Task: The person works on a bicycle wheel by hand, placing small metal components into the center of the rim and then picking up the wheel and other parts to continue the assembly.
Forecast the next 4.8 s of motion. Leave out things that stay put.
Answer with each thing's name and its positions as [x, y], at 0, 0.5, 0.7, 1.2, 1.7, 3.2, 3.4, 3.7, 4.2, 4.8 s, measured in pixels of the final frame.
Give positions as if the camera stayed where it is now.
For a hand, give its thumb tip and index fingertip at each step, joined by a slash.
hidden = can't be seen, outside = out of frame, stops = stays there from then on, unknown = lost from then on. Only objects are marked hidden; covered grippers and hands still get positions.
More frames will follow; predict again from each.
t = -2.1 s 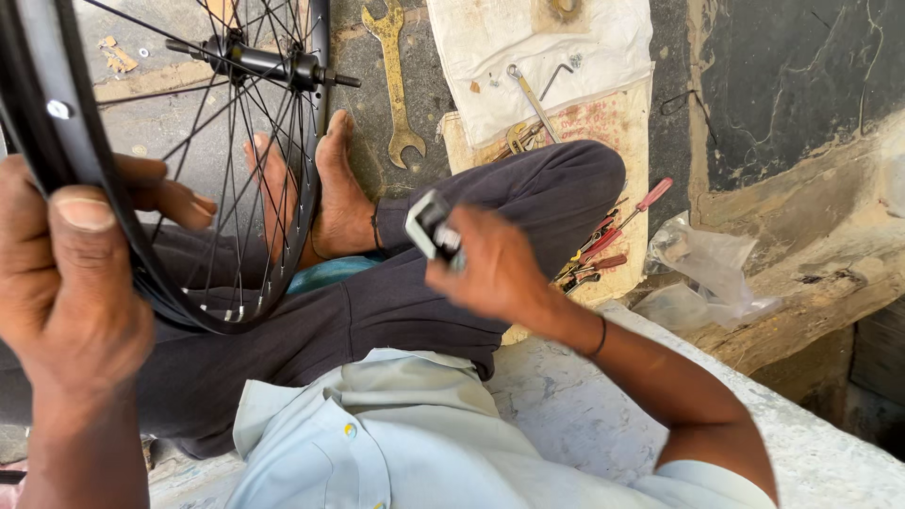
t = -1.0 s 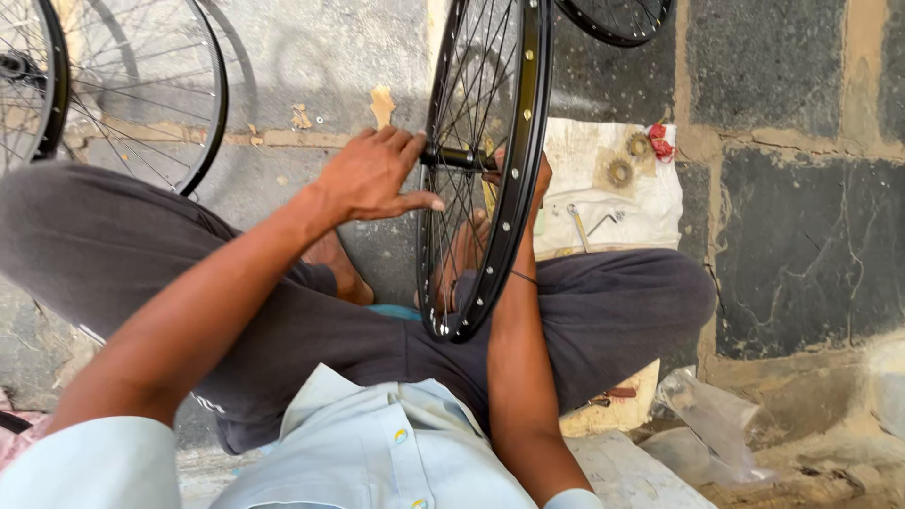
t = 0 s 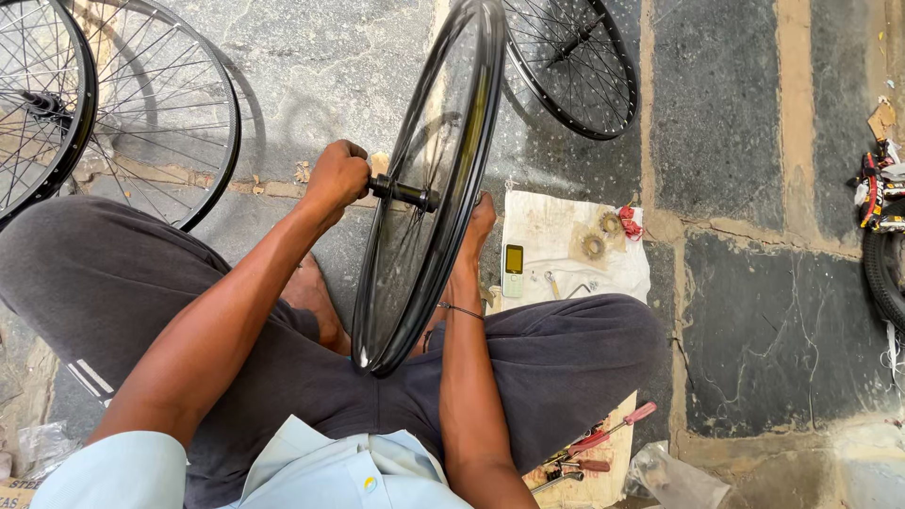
black spoked bicycle wheel: [417, 195] [418, 196] [419, 194] [461, 165] hidden hidden hidden hidden [609, 249] [609, 249]
black spoked bicycle wheel: [35, 99] [35, 99] [35, 99] [35, 99] hidden hidden hidden hidden outside outside
large flat double-ended spanner: [518, 230] [518, 230] [518, 230] [518, 230] [518, 230] [445, 286] [451, 309] [558, 452] hidden hidden
small round metal spoke key: hidden [475, 194] [471, 191] [578, 244] [781, 345] hidden hidden hidden hidden hidden
left hand: [360, 171]/[367, 165] [358, 171]/[366, 168] [356, 171]/[364, 166] [407, 136]/[383, 85] unknown
right hand: [462, 193]/[460, 202] [457, 185]/[462, 200] [456, 183]/[463, 199] [499, 182]/[488, 188] [763, 357]/[752, 349] [438, 316]/[459, 308] [448, 325]/[464, 324] [545, 431]/[554, 455] [436, 396]/[441, 409] [496, 429]/[492, 438]

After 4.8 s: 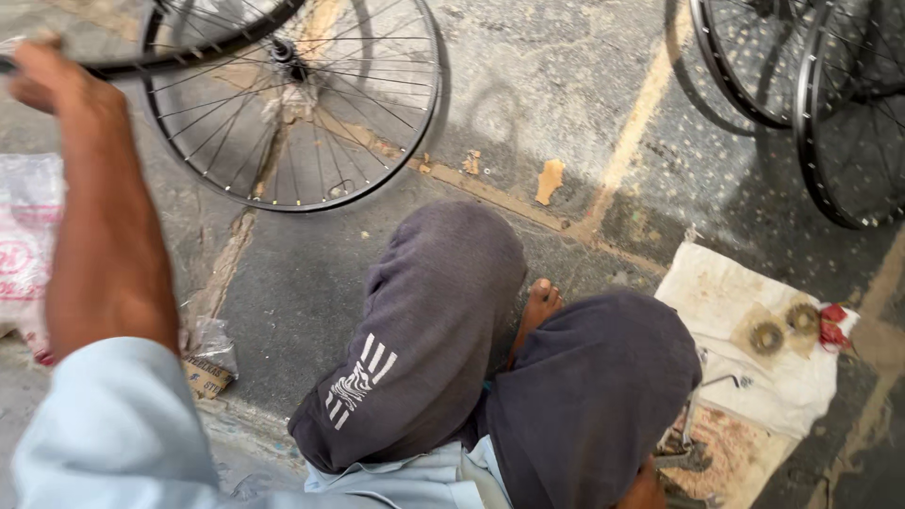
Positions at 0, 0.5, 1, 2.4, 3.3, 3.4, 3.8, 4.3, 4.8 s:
black spoked bicycle wheel: [177, 17] [310, 117] [559, 299] [543, 329] [655, 330] [639, 321] [665, 301] [682, 306] [676, 320]
left hand: [76, 25]/[89, 53] [371, 169]/[342, 136] [536, 385]/[518, 354] [487, 476]/[499, 380] [542, 456]/[548, 449] [540, 461]/[543, 429] [611, 423]/[618, 369] [603, 411]/[602, 364] [577, 420]/[579, 374]
right hand: [625, 447]/[616, 452] outside [648, 414]/[633, 406] [672, 278]/[653, 276] [715, 308]/[691, 302] [719, 305]/[694, 298] [712, 298]/[691, 292] [732, 290]/[710, 286] [721, 305]/[699, 297]

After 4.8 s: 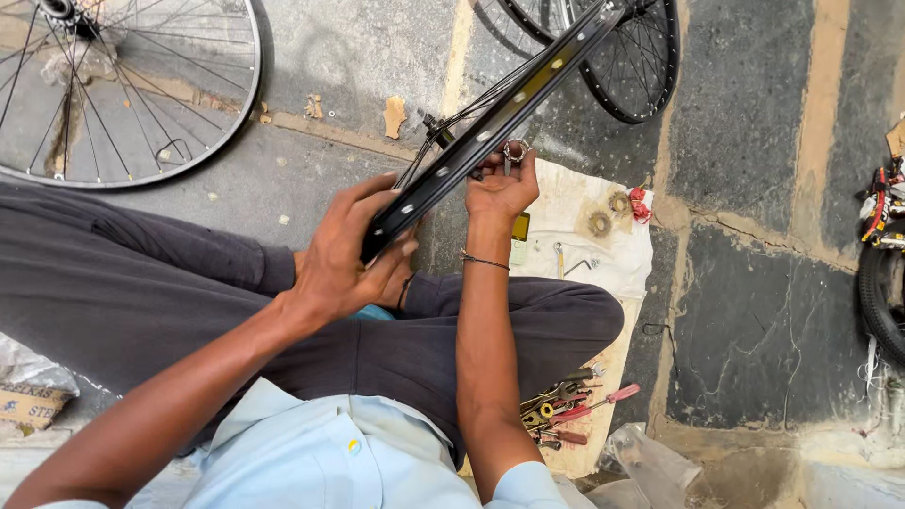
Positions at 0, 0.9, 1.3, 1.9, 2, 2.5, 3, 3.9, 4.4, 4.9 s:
black spoked bicycle wheel: [474, 141] [446, 123] [437, 135] [418, 148] [413, 150] [411, 152] [411, 147] [407, 141] [416, 144] [409, 136]
small round metal spoke key: [515, 150] [496, 158] [458, 160] [362, 165] [338, 167] [311, 173] [307, 163] [300, 165] [307, 165] [325, 167]
left hand: [406, 243]/[389, 191] [399, 190]/[376, 145] [369, 215]/[349, 169] [305, 168]/[309, 131] [293, 165]/[290, 122] [276, 153]/[275, 138] [273, 148]/[277, 143] [272, 141]/[276, 151] [269, 128]/[273, 143] [273, 135]/[267, 173]
right hand: [534, 152]/[516, 150] [517, 160]/[499, 155] [518, 161]/[500, 158] [343, 180]/[376, 150] [332, 186]/[353, 150] [314, 195]/[322, 164] [313, 191]/[318, 143] [304, 183]/[307, 129] [297, 188]/[304, 153] [325, 182]/[342, 156]

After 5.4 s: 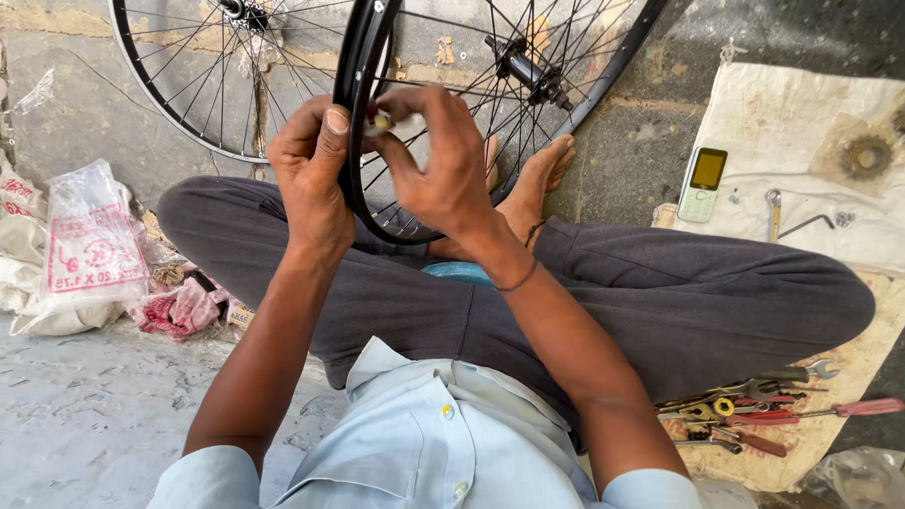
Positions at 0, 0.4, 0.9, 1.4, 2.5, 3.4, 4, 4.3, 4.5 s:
black spoked bicycle wheel: [509, 73] [512, 73] [511, 76] [517, 75] [521, 80] [516, 63] [494, 67] stops
small round metal spoke key: [379, 122] [374, 129] [371, 112] [382, 115] [380, 106] [389, 142] [382, 142] [378, 142] [372, 148]
left hand: [335, 112]/[353, 118] [331, 109]/[344, 107] [332, 104]/[346, 96] [336, 105]/[347, 106] [335, 106]/[356, 101] [350, 128]/[356, 146] [340, 126]/[359, 131] stops
right hand: [376, 131]/[378, 108] [371, 130]/[378, 96] [380, 156]/[389, 98] [378, 131]/[388, 110] [374, 135]/[389, 125] [403, 166]/[395, 136] [390, 167]/[387, 129] [377, 171]/[383, 134] [379, 169]/[378, 124]

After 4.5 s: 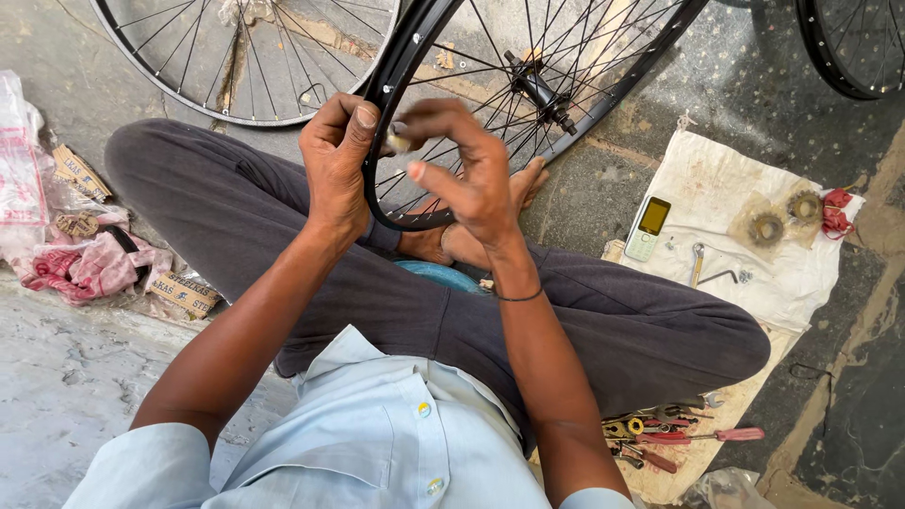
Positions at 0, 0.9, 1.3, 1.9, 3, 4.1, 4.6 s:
black spoked bicycle wheel: [529, 89] [532, 83] [528, 90] [537, 99] [539, 97] [540, 91] [559, 105]
small round metal spoke key: [397, 140] [402, 132] [394, 127] [395, 100] [392, 92] [391, 92] [434, 131]
left hand: [368, 112]/[380, 120] [368, 110]/[377, 120] [360, 81]/[364, 99] [352, 72]/[351, 88] [358, 70]/[363, 65] [359, 62]/[361, 58] [393, 107]/[402, 139]
right hand: [400, 162]/[409, 118] [403, 157]/[409, 128] [391, 145]/[401, 124] [409, 125]/[401, 94] [390, 95]/[406, 45] [389, 129]/[394, 80] [439, 147]/[457, 103]

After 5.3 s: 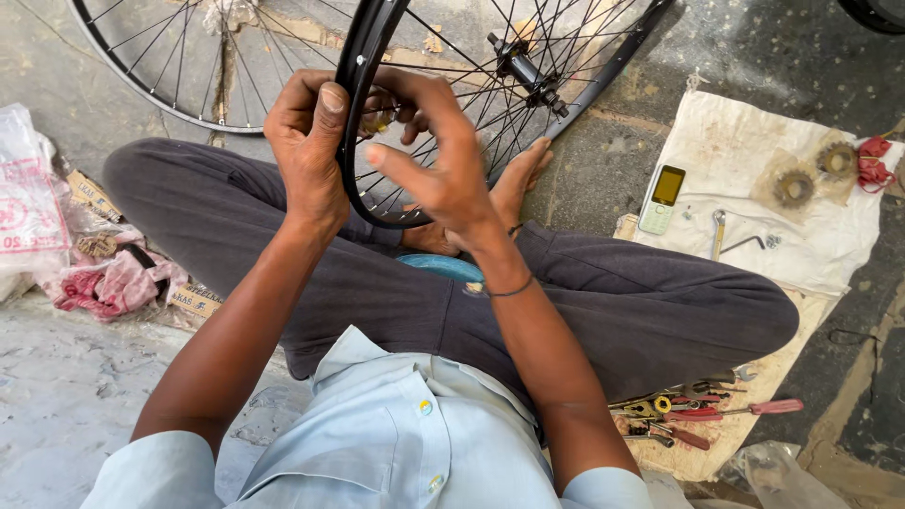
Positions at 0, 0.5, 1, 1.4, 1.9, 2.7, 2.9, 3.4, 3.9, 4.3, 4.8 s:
black spoked bicycle wheel: [512, 73] [516, 77] [513, 77] [514, 78] [514, 85] [522, 93] [526, 87] [528, 88] [531, 92] [536, 88] [537, 95]
small round metal spoke key: [376, 119] [384, 114] [384, 110] [382, 111] [423, 111] [385, 119] [388, 121] [391, 116] [391, 126] [394, 116] [396, 125]
left hand: [334, 94]/[352, 94] [337, 101]/[358, 96] [344, 102]/[361, 96] [343, 100]/[358, 100] [350, 76]/[359, 122] [342, 112]/[359, 107] [345, 112]/[362, 107] [350, 114]/[362, 98] [350, 113]/[359, 106] [352, 110]/[364, 108] [360, 112]/[374, 105]
right hand: [386, 139]/[393, 91] [389, 121]/[399, 84] [382, 134]/[398, 112] [384, 110]/[393, 77] [403, 130]/[431, 105] [387, 168]/[398, 122] [381, 132]/[395, 103] [395, 150]/[407, 113] [387, 132]/[402, 100] [386, 133]/[410, 97] [387, 141]/[404, 123]

